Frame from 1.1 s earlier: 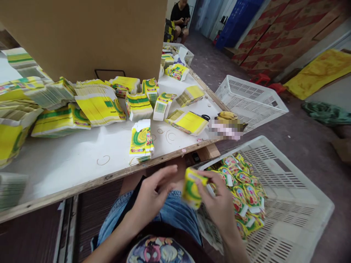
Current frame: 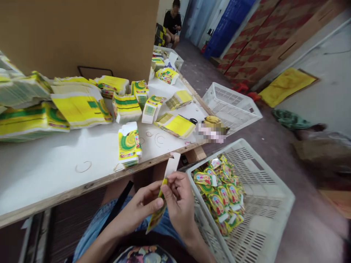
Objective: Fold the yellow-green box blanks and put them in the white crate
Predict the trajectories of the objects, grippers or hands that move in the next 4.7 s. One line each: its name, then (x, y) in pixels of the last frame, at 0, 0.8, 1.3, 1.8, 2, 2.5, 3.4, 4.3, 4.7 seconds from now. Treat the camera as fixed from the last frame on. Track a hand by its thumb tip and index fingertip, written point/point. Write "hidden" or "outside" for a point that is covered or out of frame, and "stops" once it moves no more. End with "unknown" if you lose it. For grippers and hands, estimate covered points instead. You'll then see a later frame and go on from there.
yellow-green box blank: (163, 194) (162, 185) (168, 205) (167, 198) (168, 200) (166, 196) (192, 193) hidden hidden
yellow-green box blank: (128, 142) (128, 142) (128, 142) (128, 142) (128, 142) (128, 142) (128, 142) (167, 179) (157, 191)
left hand: (165, 199)/(174, 185) (159, 187)/(151, 165) (165, 200)/(159, 173) (165, 195)/(166, 179) (167, 195)/(166, 179) (165, 192)/(167, 177) (153, 177)/(150, 163) (159, 195)/(161, 194) (159, 187)/(163, 183)
right hand: (165, 185)/(168, 180) (168, 182)/(171, 171) (174, 186)/(173, 195) (172, 193)/(171, 179) (170, 191)/(171, 178) (172, 189)/(171, 179) (192, 183)/(190, 177) (162, 186)/(168, 175) (166, 185)/(165, 190)

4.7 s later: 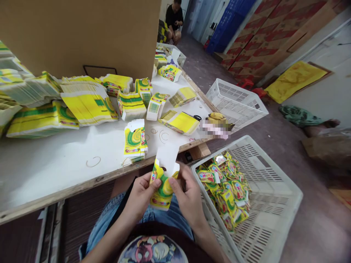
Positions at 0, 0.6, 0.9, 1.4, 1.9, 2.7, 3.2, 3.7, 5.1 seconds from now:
yellow-green box blank: (163, 184) (174, 198) (175, 193) (172, 188) (171, 190) (229, 206) stops
yellow-green box blank: (134, 138) (134, 138) (134, 138) (134, 138) (134, 138) (131, 137) (171, 170) (164, 181) (165, 177)
left hand: (164, 180)/(168, 177) (171, 198)/(166, 180) (173, 194)/(168, 171) (170, 188)/(170, 171) (170, 188)/(169, 171) (123, 150)/(121, 154) (164, 183)/(158, 191) (164, 180)/(170, 174) (162, 179)/(156, 164)
right hand: (171, 179)/(170, 183) (179, 185)/(177, 181) (183, 179)/(182, 173) (175, 186)/(174, 171) (176, 179)/(172, 167) (188, 173)/(188, 166) (169, 176)/(172, 164) (169, 177)/(173, 164) (170, 176)/(172, 169)

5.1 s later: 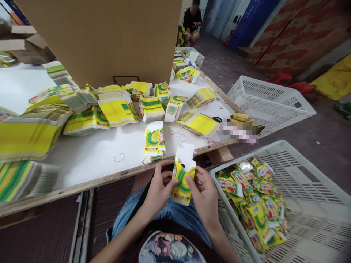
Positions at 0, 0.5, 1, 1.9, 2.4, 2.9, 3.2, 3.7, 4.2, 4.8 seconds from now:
yellow-green box blank: (183, 178) (186, 200) (185, 194) (184, 188) hidden hidden hidden hidden hidden hidden
yellow-green box blank: (154, 137) (154, 137) (154, 137) (154, 137) (154, 137) (154, 140) (149, 139) (185, 170) (185, 199) (185, 180)
left hand: (181, 179)/(174, 164) (185, 201)/(180, 183) (184, 190)/(184, 174) (185, 186)/(186, 171) (167, 158)/(161, 145) (151, 151)/(146, 155) (146, 151)/(144, 159) (178, 184)/(171, 194) (186, 192)/(194, 190) (184, 180)/(178, 168)
right hand: (188, 176)/(190, 169) (193, 183)/(191, 188) (196, 179)/(189, 177) (188, 182)/(189, 172) (229, 175)/(231, 168) (194, 170)/(191, 165) (192, 172)/(190, 167) (185, 178)/(191, 158) (186, 182)/(189, 175) (191, 175)/(192, 175)

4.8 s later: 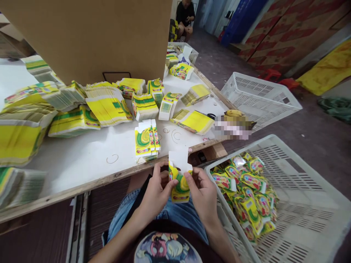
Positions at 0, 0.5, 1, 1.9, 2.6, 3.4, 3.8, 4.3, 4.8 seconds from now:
yellow-green box blank: (180, 180) (184, 196) (181, 188) (179, 188) (181, 185) (223, 201) (254, 213) stops
yellow-green box blank: (143, 140) (143, 140) (143, 140) (143, 140) (143, 140) (143, 140) (160, 144) (179, 173) (174, 186)
left hand: (179, 179)/(173, 167) (183, 193)/(181, 181) (179, 185)/(182, 173) (179, 184)/(180, 168) (175, 186)/(182, 176) (146, 150)/(136, 141) (151, 157)/(148, 161) (174, 181)/(169, 187) (175, 176)/(181, 174)
right hand: (186, 173)/(187, 174) (191, 179)/(189, 187) (202, 174)/(192, 172) (183, 180)/(184, 172) (190, 177)/(187, 175) (238, 171)/(240, 168) (187, 168)/(186, 157) (178, 178)/(182, 159) (184, 177)/(186, 164)

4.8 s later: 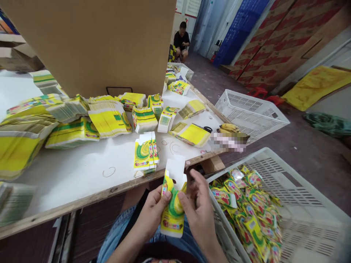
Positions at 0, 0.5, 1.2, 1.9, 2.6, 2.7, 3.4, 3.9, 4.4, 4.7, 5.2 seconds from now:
yellow-green box blank: (143, 152) (143, 152) (143, 152) (143, 152) (143, 152) (143, 152) (168, 175) (174, 185) (171, 197) (174, 193) (179, 205)
left hand: (174, 191)/(181, 188) (176, 198)/(173, 176) (175, 201)/(177, 187) (180, 198)/(181, 182) (142, 159)/(126, 146) (139, 156)/(123, 147) (158, 176)/(157, 181) (169, 191)/(169, 197) (174, 190)/(177, 186) (173, 192)/(168, 174) (179, 205)/(174, 180)
right hand: (183, 192)/(185, 178) (188, 194)/(186, 180) (187, 200)/(181, 189) (182, 194)/(182, 183) (244, 191)/(247, 181) (241, 192)/(242, 181) (181, 187)/(182, 170) (175, 190)/(180, 173) unknown

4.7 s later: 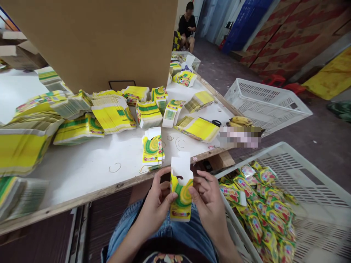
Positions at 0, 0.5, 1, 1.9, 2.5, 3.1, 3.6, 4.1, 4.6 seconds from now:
yellow-green box blank: (181, 192) (186, 205) (184, 203) (201, 198) hidden hidden hidden hidden hidden
yellow-green box blank: (152, 146) (152, 146) (152, 146) (152, 146) (150, 146) (172, 174) (186, 197) (180, 201) (179, 203)
left hand: (179, 191)/(174, 172) (186, 204)/(181, 177) (184, 200)/(185, 180) (180, 187)/(179, 172) (141, 160)/(140, 168) (161, 186)/(159, 197) (181, 200)/(187, 193) (175, 205)/(185, 186) (179, 197)/(185, 190)
right hand: (191, 187)/(192, 175) (197, 187)/(191, 176) (190, 192)/(189, 182) (210, 188)/(209, 183) (191, 180)/(187, 177) (170, 185)/(176, 161) (180, 189)/(178, 183) (183, 197)/(182, 180) (189, 196)/(192, 180)

